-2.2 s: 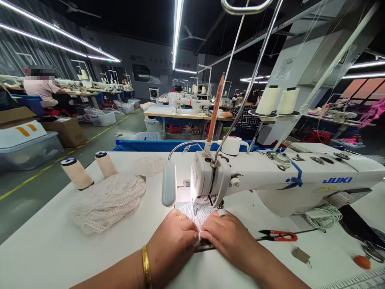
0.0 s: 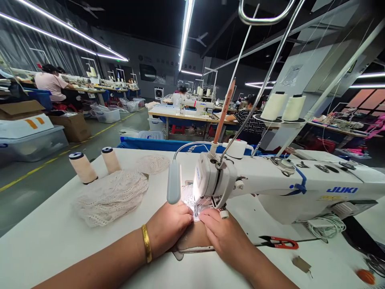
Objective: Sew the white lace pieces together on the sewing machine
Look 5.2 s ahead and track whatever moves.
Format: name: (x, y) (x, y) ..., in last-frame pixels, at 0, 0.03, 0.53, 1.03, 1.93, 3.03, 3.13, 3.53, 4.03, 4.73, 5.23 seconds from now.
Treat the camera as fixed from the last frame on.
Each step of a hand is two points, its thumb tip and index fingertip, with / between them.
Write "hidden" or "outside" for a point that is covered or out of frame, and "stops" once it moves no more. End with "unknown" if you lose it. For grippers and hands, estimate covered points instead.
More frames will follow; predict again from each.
white lace piece: (192, 205) (192, 205) (193, 203) (192, 203) (196, 245) (200, 228) (199, 224) (197, 219) (194, 210) (194, 208) (175, 236)
left hand: (189, 217)/(193, 225) (189, 217)/(193, 224) (190, 215)/(192, 223) (189, 216)/(193, 222) (187, 222)/(187, 233) (191, 223)/(196, 230) (192, 233)/(198, 242) (192, 243)/(195, 254) (191, 224)/(198, 232) (189, 215)/(194, 211) (180, 213)/(183, 214)
right hand: (212, 224)/(198, 223) (212, 224)/(198, 221) (210, 222)/(197, 217) (209, 221)/(197, 216) (215, 229)/(203, 231) (218, 227)/(203, 223) (215, 234)/(203, 237) (212, 243)/(204, 250) (211, 229)/(200, 230) (213, 220)/(200, 215) (186, 249)/(177, 239)

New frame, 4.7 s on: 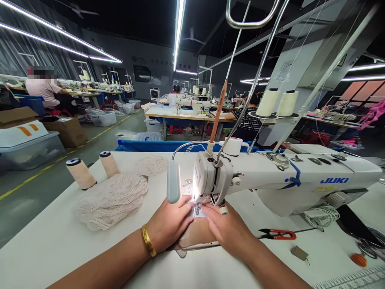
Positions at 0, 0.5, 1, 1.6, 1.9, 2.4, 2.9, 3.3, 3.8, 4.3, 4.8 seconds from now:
white lace piece: (195, 206) (178, 234) (179, 258) (191, 249) (191, 248) (194, 252) (194, 251) (196, 251) (190, 243) (190, 243) (192, 228)
left hand: (190, 214)/(194, 209) (181, 212)/(184, 214) (183, 229)/(181, 225) (196, 224)/(190, 228) (199, 225)/(194, 234) (203, 228)/(203, 229) (193, 220)/(192, 221) (194, 226)/(195, 236) (193, 219)/(200, 224) (192, 218)/(197, 225) (191, 244)/(193, 241)
right hand: (214, 217)/(201, 213) (188, 246)/(179, 238) (200, 241)/(194, 249) (201, 227)/(199, 228) (200, 226)/(200, 227) (203, 226)/(202, 232) (203, 220)/(204, 227) (203, 223)/(201, 231) (207, 220)/(199, 221) (207, 219)/(199, 220) (207, 228)/(200, 227)

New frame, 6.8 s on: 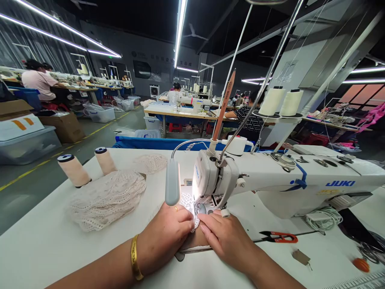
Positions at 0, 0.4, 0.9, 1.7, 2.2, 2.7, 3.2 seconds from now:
white lace piece: (189, 209) (189, 209) (188, 202) (206, 222) (203, 221) (203, 215) (203, 211)
left hand: (190, 223)/(197, 230) (189, 226)/(197, 236) (189, 218)/(193, 226) (186, 214)/(192, 218) (191, 229)/(199, 239) (191, 224)/(198, 230) (190, 224)/(198, 230)
right hand: (206, 225)/(200, 229) (209, 228)/(204, 237) (206, 221)/(200, 225) (213, 215)/(217, 225) (209, 232)/(206, 241) (211, 226)/(202, 228) (210, 229)/(199, 234)

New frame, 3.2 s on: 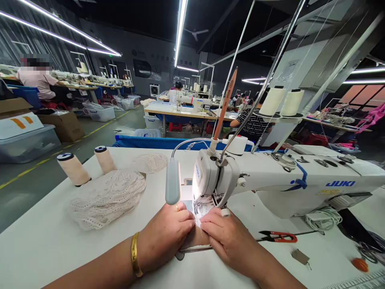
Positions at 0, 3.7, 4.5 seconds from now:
white lace piece: hidden (186, 264) (196, 262)
right hand: (210, 229)/(199, 233) (207, 264)/(185, 231) (203, 240)/(207, 242)

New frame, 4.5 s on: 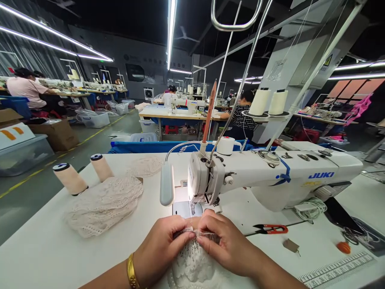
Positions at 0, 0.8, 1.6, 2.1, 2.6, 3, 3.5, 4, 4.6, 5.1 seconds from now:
white lace piece: (194, 258) (195, 258) (195, 265) (195, 258) (197, 248) (198, 246) (199, 246) (199, 243) (197, 220) (197, 216)
left hand: (194, 231)/(193, 242) (200, 230)/(197, 235) (203, 238)/(193, 248) (194, 227)/(194, 234) (191, 230)/(194, 234) (192, 232)/(196, 227) (191, 232)/(196, 226) (192, 245)/(195, 232) (187, 221)/(190, 223) unknown
right hand: (199, 237)/(203, 240) (199, 230)/(202, 237) (200, 239)/(207, 247) (199, 219)/(199, 224) (204, 222)/(197, 229) (205, 219)/(198, 221) (205, 218)/(195, 216) (206, 221)/(199, 220) (206, 215)/(198, 217) (205, 207)/(207, 221)

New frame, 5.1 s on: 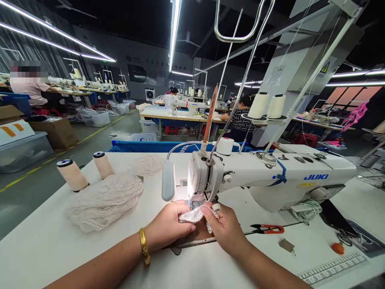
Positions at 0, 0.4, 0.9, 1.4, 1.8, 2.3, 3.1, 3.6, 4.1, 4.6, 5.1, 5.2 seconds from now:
white lace piece: (196, 214) (196, 216) (193, 221) (192, 213) (196, 213) (193, 214) (192, 207) (188, 201) (188, 199) (193, 235) stops
right hand: (204, 205)/(206, 219) (203, 208)/(206, 223) (198, 230)/(208, 241) (200, 214)/(204, 223) (201, 213)/(194, 213) (207, 236)/(200, 244) (207, 228)/(196, 231) (209, 221)/(197, 220) (209, 218)/(196, 216) (212, 219)/(201, 221) (209, 228)/(205, 236) (209, 227)/(205, 236)

